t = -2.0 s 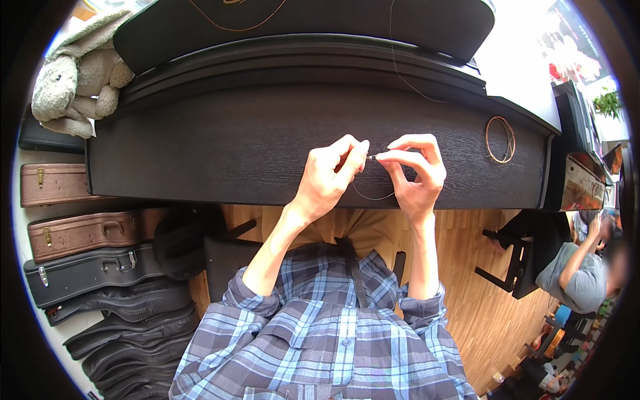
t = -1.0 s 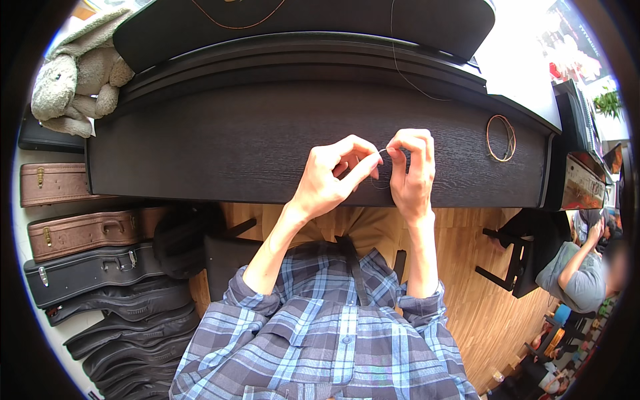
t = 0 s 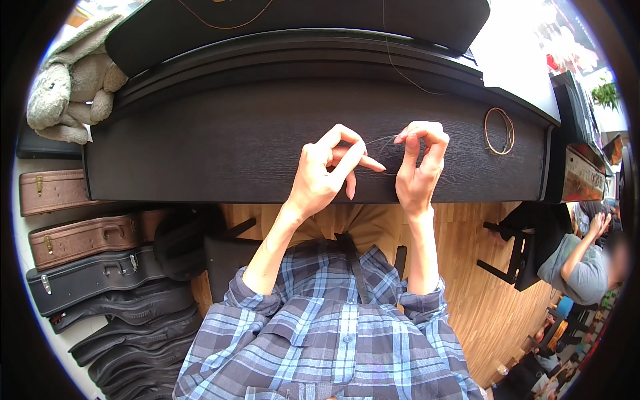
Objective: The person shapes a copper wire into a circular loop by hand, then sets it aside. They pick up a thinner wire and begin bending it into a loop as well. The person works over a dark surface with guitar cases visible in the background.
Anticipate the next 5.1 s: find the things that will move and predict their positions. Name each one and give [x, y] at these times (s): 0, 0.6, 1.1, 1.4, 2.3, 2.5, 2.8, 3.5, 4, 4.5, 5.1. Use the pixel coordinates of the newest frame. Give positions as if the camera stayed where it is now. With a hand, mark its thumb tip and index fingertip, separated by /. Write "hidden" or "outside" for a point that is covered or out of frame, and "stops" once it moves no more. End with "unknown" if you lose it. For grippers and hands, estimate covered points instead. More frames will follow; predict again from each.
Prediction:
thin silver wire: [386, 150] [390, 150] [383, 162] [384, 163] [379, 163] [376, 166] [378, 168] [379, 158] [383, 157] [372, 147] [372, 157]
left hand: [359, 147]/[357, 153] [362, 146]/[371, 142] [364, 151]/[378, 146] [364, 163]/[377, 152] [358, 152]/[366, 151] [363, 160]/[363, 154] [371, 165]/[364, 150] [366, 150]/[353, 136] [361, 142]/[362, 124] [355, 147]/[345, 100] [361, 148]/[347, 140]
right hand: [408, 132]/[413, 132] [408, 130]/[409, 132] [393, 137]/[398, 133] [391, 139]/[396, 135] [389, 139]/[393, 136] [388, 141]/[392, 137] [385, 143]/[387, 140] [381, 143]/[385, 136] [392, 140]/[395, 135] [400, 139]/[401, 134] [401, 137]/[401, 131]

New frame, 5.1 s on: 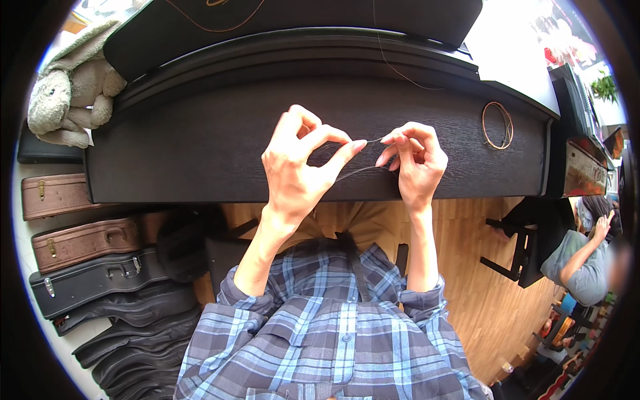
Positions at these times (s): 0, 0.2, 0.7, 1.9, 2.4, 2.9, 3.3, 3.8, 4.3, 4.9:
thin silver wire: [368, 154] [367, 152] [368, 145] [375, 145] [372, 162] [361, 142] [349, 141] [368, 133] [375, 147] [373, 156]
left hand: [356, 145]/[342, 137] [345, 150]/[337, 155] [295, 180]/[288, 182] [277, 141]/[283, 134] [359, 146]/[363, 149] [348, 135]/[355, 139] [333, 123]/[344, 126] [333, 128]/[341, 135] [354, 145]/[356, 147] [356, 159]/[357, 163]
right hand: [397, 133]/[397, 128] [397, 133]/[398, 129] [387, 136]/[390, 133] [388, 135]/[390, 132] [372, 137]/[376, 132] [386, 142]/[404, 126] [358, 182]/[364, 177] [402, 150]/[405, 148] [386, 142]/[390, 140] [380, 152]/[392, 156]

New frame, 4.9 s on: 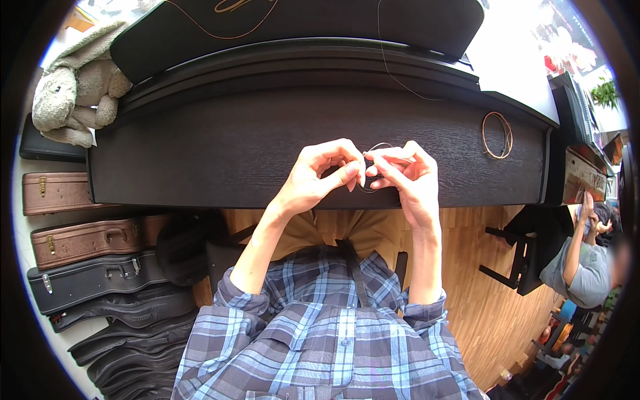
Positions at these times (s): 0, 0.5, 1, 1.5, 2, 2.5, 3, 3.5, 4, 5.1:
thin silver wire: [376, 165] [378, 162] [376, 156] [376, 156] [379, 168] [374, 160] [379, 162] [380, 166] [359, 135] [369, 137]
left hand: [359, 167]/[360, 171] [357, 166]/[359, 170] [355, 162]/[356, 168] [353, 160]/[354, 166] [357, 179]/[358, 182] [350, 159]/[353, 164] [357, 164]/[357, 169] [359, 169]/[358, 174] [323, 132]/[331, 139] [320, 129]/[330, 133]
right hand: [382, 161]/[394, 165] [377, 164]/[379, 154] [383, 158]/[376, 142] [386, 165]/[378, 146] [386, 166]/[402, 140] [389, 169]/[395, 152] [376, 173]/[391, 169] [383, 167]/[376, 152] [425, 167]/[411, 132] [484, 173]/[475, 157]

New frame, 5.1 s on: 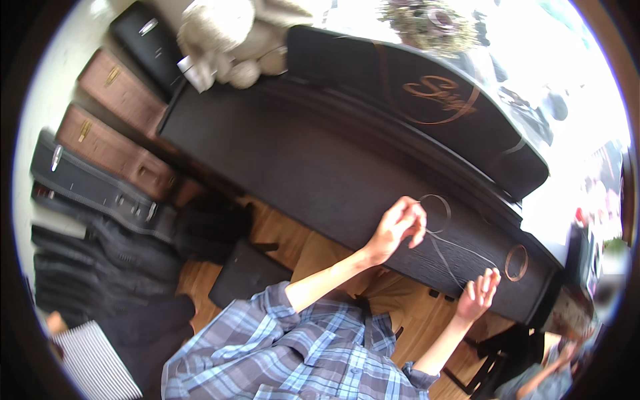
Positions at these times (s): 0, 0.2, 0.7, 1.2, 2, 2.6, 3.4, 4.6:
thin silver wire: [436, 228] [439, 233] [423, 226] [421, 228] [431, 224] [414, 227] [425, 236] [434, 252]
left hand: [413, 208]/[417, 214] [415, 210]/[420, 217] [401, 195]/[406, 203] [401, 198]/[404, 206] [402, 210]/[403, 218] [397, 204]/[399, 212] [407, 209]/[411, 215] [422, 246]/[422, 250]
right hand: [497, 284]/[496, 271] [497, 274]/[495, 260] [492, 272]/[496, 254] [507, 278]/[508, 257] [426, 263]/[446, 253] [430, 264]/[438, 264] [455, 265]/[464, 267] [442, 243]/[461, 246]

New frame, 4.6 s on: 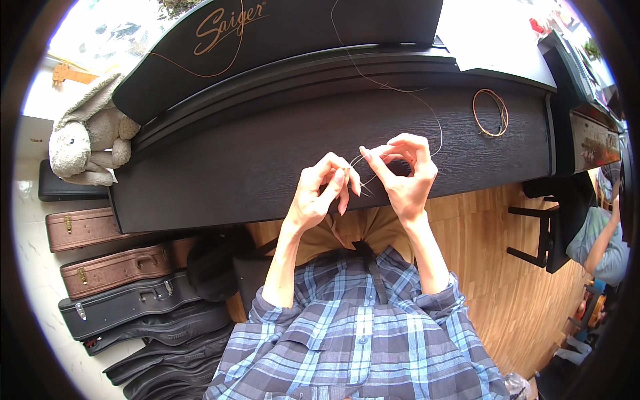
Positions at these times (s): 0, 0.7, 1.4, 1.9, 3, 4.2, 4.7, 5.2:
thin silver wire: [364, 168] [346, 166] [332, 169] [345, 161] [353, 169] [338, 156] [344, 152] [349, 156]
left hand: [342, 171]/[349, 175] [331, 156]/[320, 170] [291, 150]/[291, 170] [300, 148]/[297, 169] [301, 150]/[318, 160] [306, 147]/[323, 159] [312, 147]/[329, 160] [314, 147]/[330, 158]
right hand: [368, 152]/[392, 141] [355, 170]/[361, 132] [380, 178]/[388, 133] [409, 153]/[405, 151] [408, 159]/[406, 152] [430, 153]/[431, 133] [379, 175]/[380, 157] [392, 184]/[391, 178]

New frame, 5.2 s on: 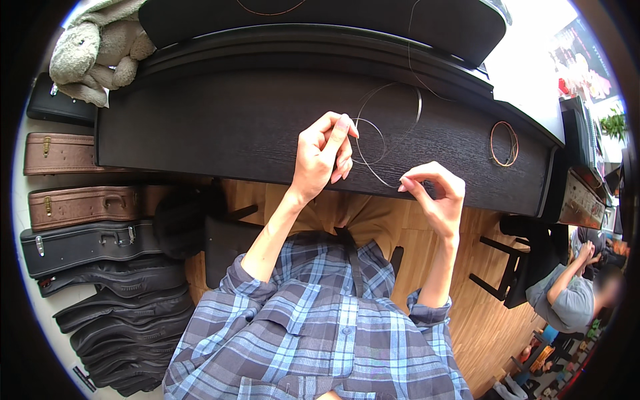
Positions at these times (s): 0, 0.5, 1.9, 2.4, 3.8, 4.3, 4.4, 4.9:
thin silver wire: [374, 140] [372, 137] [374, 138] [382, 143] [364, 144] [373, 153] [367, 142] [388, 150]
left hand: [344, 120]/[356, 136] [345, 119]/[354, 135] [346, 121]/[355, 137] [356, 128]/[360, 146] [322, 110]/[337, 128] [339, 118]/[350, 134] [343, 119]/[352, 136] [369, 144]/[368, 160]
right hand: [405, 179]/[406, 174] [412, 199]/[429, 166] [441, 160]/[444, 148] [433, 141]/[421, 138] [496, 173]/[496, 169] [499, 181]/[501, 170] [487, 180]/[489, 169] [433, 131]/[430, 112]

